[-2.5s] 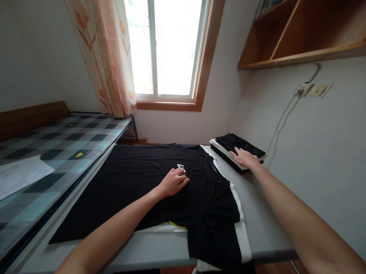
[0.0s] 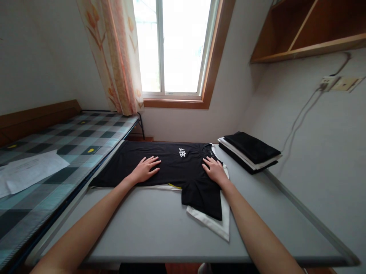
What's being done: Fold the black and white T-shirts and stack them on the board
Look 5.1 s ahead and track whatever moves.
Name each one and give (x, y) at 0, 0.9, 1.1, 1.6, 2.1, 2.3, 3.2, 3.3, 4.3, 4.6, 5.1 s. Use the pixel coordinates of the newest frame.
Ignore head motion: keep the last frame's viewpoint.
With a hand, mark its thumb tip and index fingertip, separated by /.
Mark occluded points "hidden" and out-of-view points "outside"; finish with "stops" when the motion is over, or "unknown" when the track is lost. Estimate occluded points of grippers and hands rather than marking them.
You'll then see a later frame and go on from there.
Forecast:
left hand: (159, 169)/(162, 162) (181, 195)/(194, 190) (188, 196)/(195, 193) (178, 166)/(179, 161) (181, 173)/(184, 172) (180, 175)/(186, 169) (181, 172)/(184, 164) (179, 170)/(182, 165) (180, 172)/(180, 168) (181, 173)/(180, 168) (181, 174)/(190, 169)
right hand: (203, 165)/(203, 160) (213, 161)/(209, 161) unknown

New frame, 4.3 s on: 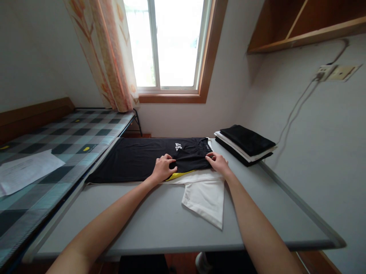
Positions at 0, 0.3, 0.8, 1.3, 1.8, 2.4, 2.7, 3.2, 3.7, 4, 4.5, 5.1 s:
left hand: (176, 167)/(176, 162) (177, 168)/(176, 163) (176, 169)/(186, 163) (179, 175)/(186, 165) (181, 180)/(177, 176) (179, 181)/(178, 181) (177, 164)/(176, 162) (175, 165)/(179, 165) (175, 164)/(179, 162) (184, 174)/(188, 165) (183, 172)/(186, 162) unknown
right hand: (206, 156)/(207, 157) (209, 154)/(208, 153) (210, 157)/(208, 157) (203, 156)/(202, 153) (195, 160)/(194, 157) (206, 159)/(206, 161) (207, 159)/(206, 161) (206, 159)/(206, 160) (204, 156)/(204, 156) (187, 163)/(187, 156) (193, 162)/(195, 155) (197, 160)/(198, 154)

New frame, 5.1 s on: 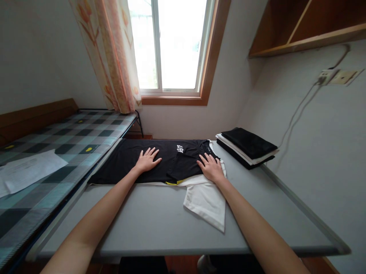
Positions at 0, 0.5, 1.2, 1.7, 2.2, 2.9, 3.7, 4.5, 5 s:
black printed T-shirt: (163, 161) (166, 167) (163, 173) (162, 173) (163, 170) (167, 159) stops
white T-shirt: (193, 185) (200, 195) (164, 193) stops
right hand: (198, 162)/(200, 156) (205, 171)/(206, 163) (221, 192)/(217, 180) (232, 191)/(225, 187) (227, 176)/(223, 175) (223, 162)/(222, 164) (218, 162)/(218, 164) (224, 163)/(223, 164) (224, 163)/(223, 164)

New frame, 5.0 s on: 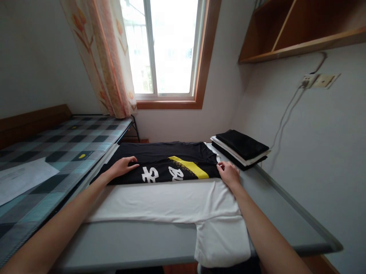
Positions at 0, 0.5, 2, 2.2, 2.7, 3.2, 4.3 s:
black printed T-shirt: (162, 162) (162, 162) (159, 177) (159, 178) (159, 180) stops
white T-shirt: (160, 199) (160, 199) (156, 224) (159, 211) stops
left hand: (139, 165)/(138, 164) (131, 162)/(132, 159) (148, 166)/(146, 160) (153, 162)/(153, 154) (153, 162)/(152, 155) unknown
right hand: (219, 165)/(218, 166) (213, 164)/(213, 161) (194, 162)/(197, 163) (192, 151)/(192, 151) (185, 142)/(185, 141) (187, 136)/(186, 133) (206, 153)/(203, 153)

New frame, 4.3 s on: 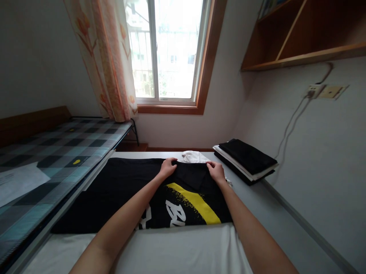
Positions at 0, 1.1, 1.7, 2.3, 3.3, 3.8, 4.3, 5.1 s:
black printed T-shirt: (156, 193) (156, 192) (160, 191) (159, 183) (160, 191) stops
left hand: (176, 165)/(178, 160) (172, 165)/(172, 161) (117, 163)/(121, 156) (116, 150)/(117, 150) (87, 186)/(95, 185) (82, 198)/(90, 198) (84, 200)/(88, 203) (119, 178)/(121, 170)
right hand: (208, 164)/(205, 163) (196, 169)/(198, 163) (207, 164)/(206, 163) (205, 157)/(204, 157) (225, 180)/(221, 179) (226, 183)/(223, 184) (228, 189)/(227, 190) (188, 180)/(192, 171)

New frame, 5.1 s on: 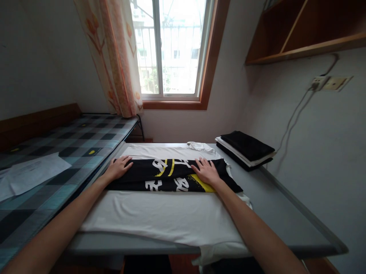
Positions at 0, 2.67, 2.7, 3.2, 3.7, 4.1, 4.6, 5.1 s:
left hand: (132, 164)/(132, 158) (117, 172)/(112, 168) (116, 172)/(112, 168) (116, 168)/(114, 160) unknown
right hand: (192, 166)/(196, 159) (208, 166)/(210, 161) stops

